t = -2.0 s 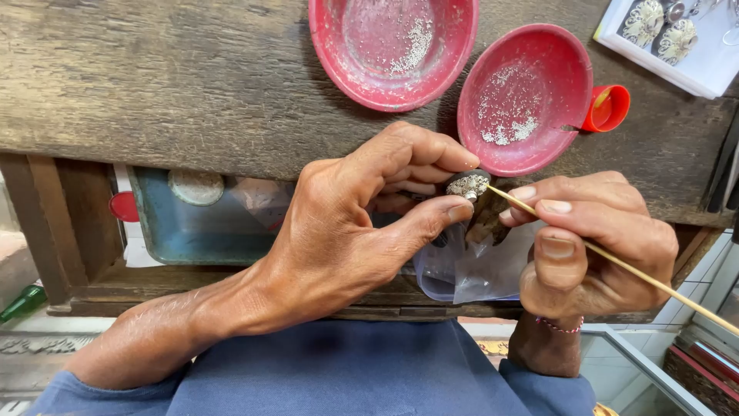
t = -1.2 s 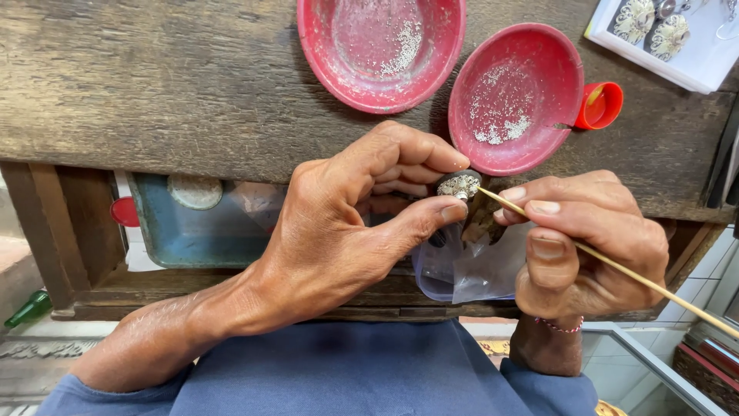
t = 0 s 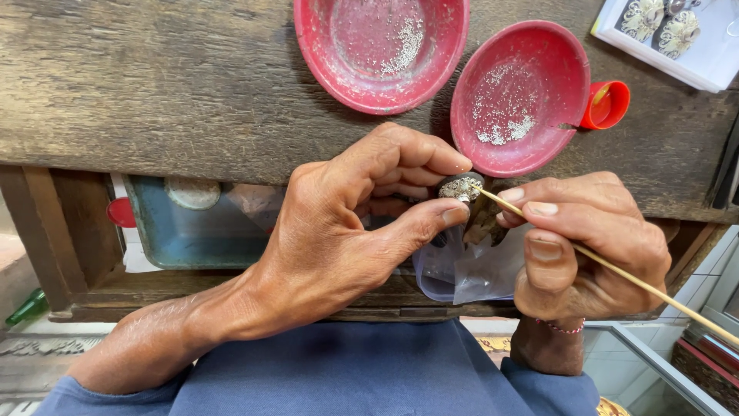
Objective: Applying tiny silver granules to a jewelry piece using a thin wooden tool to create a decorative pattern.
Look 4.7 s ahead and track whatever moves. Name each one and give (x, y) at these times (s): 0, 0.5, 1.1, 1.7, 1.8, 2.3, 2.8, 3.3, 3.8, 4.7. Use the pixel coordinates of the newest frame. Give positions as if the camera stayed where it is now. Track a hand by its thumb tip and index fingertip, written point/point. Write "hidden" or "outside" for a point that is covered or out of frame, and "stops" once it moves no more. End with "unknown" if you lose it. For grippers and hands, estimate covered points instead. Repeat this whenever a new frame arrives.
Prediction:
thin wooden stick: (624, 274) (623, 274) (621, 275) (619, 274) (619, 274) (618, 274) (617, 273) (619, 276) (634, 262) (630, 260)
right hand: (545, 229)/(537, 210) (544, 228)/(538, 211) (548, 231)/(541, 215) (546, 229)/(536, 214) (545, 230)/(537, 213) (542, 229)/(537, 213) (544, 231)/(534, 212) (552, 234)/(542, 216) (566, 221)/(543, 214) (550, 217)/(534, 201)

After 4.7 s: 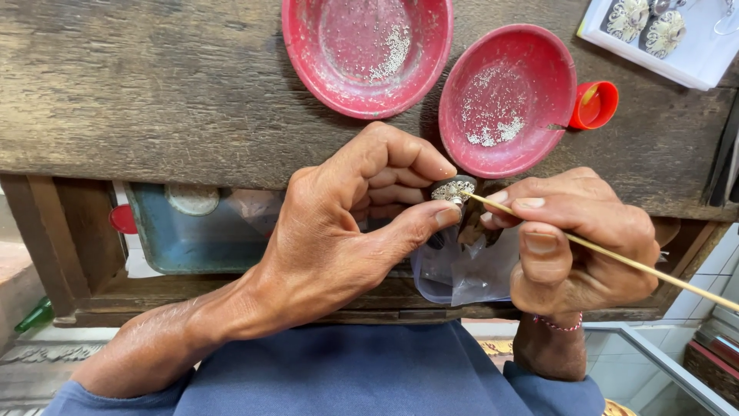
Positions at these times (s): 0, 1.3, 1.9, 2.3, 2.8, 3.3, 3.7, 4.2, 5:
thin wooden stick: (618, 258) (613, 255) (612, 257) (610, 259) (609, 261) (606, 260) (605, 259) stops
right hand: (538, 216)/(524, 201) (539, 216)/(524, 201) (539, 216)/(525, 203) (539, 218)/(523, 203) (537, 219)/(524, 202) (538, 220)/(521, 204) (535, 220)/(522, 204) (536, 220)/(523, 204) (537, 235)/(523, 216)

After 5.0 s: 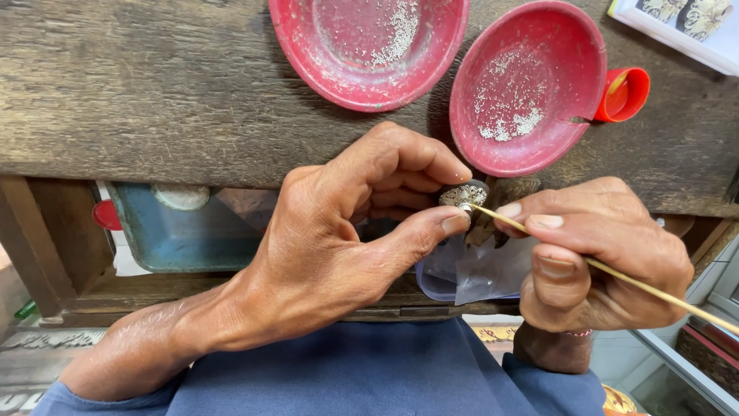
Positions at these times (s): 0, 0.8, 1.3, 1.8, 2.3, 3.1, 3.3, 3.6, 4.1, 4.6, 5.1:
round silver filigree jewelry piece on dark base: (464, 195) (463, 195) (462, 197) (464, 198) (464, 196) (463, 196) (464, 200) (464, 198) (463, 200) (469, 226) (480, 249)
thin wooden stick: (626, 278) (634, 272) (646, 242) (644, 244) (641, 242) (644, 254) (640, 263) (637, 266) (660, 284) (650, 349) (622, 347)
left hand: (463, 224)/(459, 179) (460, 219)/(462, 173) (458, 223)/(467, 178) (460, 222)/(467, 175) (462, 223)/(467, 175) (461, 220)/(453, 177) (463, 225)/(453, 179) (461, 224)/(452, 178) (465, 227)/(448, 186) (468, 247)/(454, 211) (480, 270)/(468, 237)
right hand: (555, 245)/(537, 221) (578, 259)/(556, 233) (590, 218)/(563, 201) (576, 212)/(544, 207) (572, 209)/(545, 201) (585, 216)/(556, 199) (574, 221)/(552, 203) (570, 223)/(553, 206) (594, 231)/(590, 202) (583, 243)/(597, 221) (577, 257)/(584, 228)

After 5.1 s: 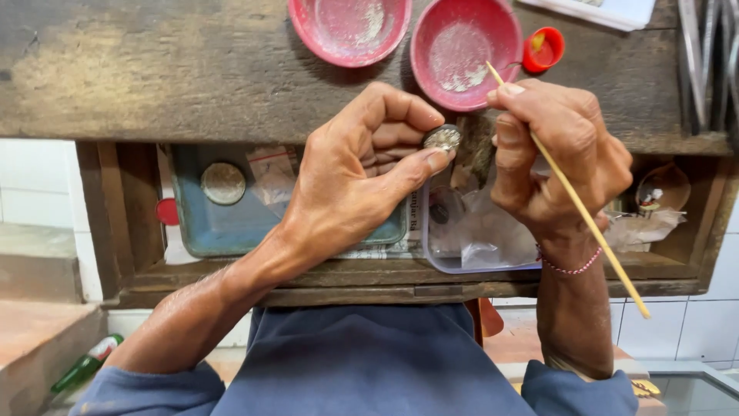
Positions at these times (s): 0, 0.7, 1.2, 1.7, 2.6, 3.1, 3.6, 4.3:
round silver filigree jewelry piece on dark base: (442, 140) (464, 163) (485, 159) (469, 130) (453, 119) (451, 114) (451, 104) (449, 95)
thin wooden stick: (568, 188) (687, 116) (706, 105) (692, 96) (669, 64) (657, 62) (655, 66) (663, 63)
left hand: (447, 159)/(432, 131) (469, 185)/(460, 153) (490, 181)/(484, 149) (473, 154)/(471, 127) (454, 136)/(463, 119) (451, 131)/(460, 113) (451, 122)/(462, 102) (447, 113)/(454, 91)
right hand: (509, 119)/(509, 98) (639, 44)/(631, 26) (646, 33)/(635, 26) (648, 36)/(655, 19) (613, 37)/(606, 42) (602, 36)/(597, 42) (603, 40)/(599, 46) (635, 42)/(631, 53)

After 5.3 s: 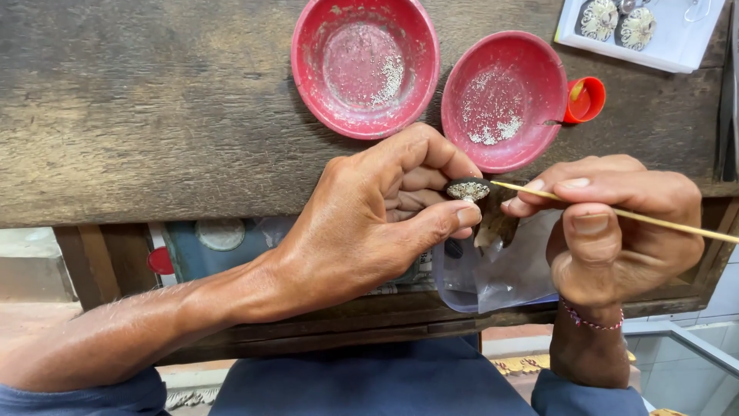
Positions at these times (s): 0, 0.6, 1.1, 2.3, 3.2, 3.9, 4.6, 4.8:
thin wooden stick: (633, 216) (626, 215) (622, 214) (621, 207) (619, 211) (616, 209) stops
right hand: (583, 199)/(566, 181) (574, 196)/(557, 185) (569, 197)/(553, 186) (568, 191)/(552, 187) (575, 194)/(555, 189) (571, 194)/(548, 186) (571, 189)/(545, 183) (567, 192)/(541, 187)

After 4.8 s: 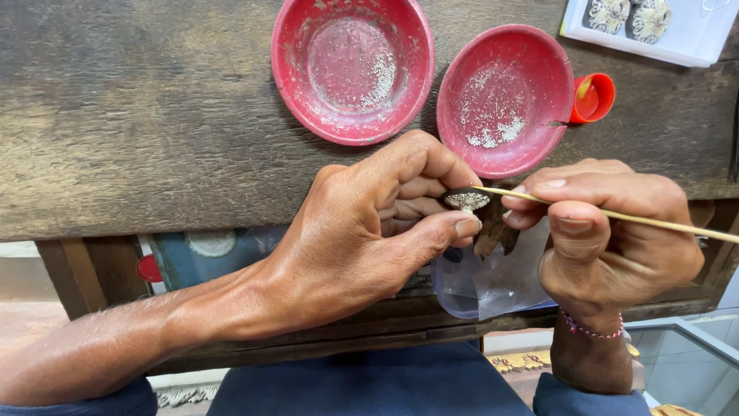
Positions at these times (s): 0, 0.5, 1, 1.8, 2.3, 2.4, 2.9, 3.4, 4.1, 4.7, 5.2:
thin wooden stick: (625, 216) (629, 223) (628, 225) (627, 227) (639, 225) (639, 225) outside outside outside outside outside
left hand: (471, 226)/(467, 190) (470, 223)/(465, 191) (471, 222)/(468, 190) (471, 222)/(467, 189) (474, 228)/(467, 190) (477, 228)/(467, 188) (477, 223)/(486, 177) stops
right hand: (575, 201)/(546, 193) (593, 210)/(554, 200) (581, 210)/(547, 197) (581, 207)/(546, 193) (599, 206)/(560, 189) (600, 204)/(562, 190) (728, 131)/(691, 129) (685, 106)/(675, 111) (679, 102)/(664, 106) (731, 131)/(691, 130) (680, 106)/(665, 105)

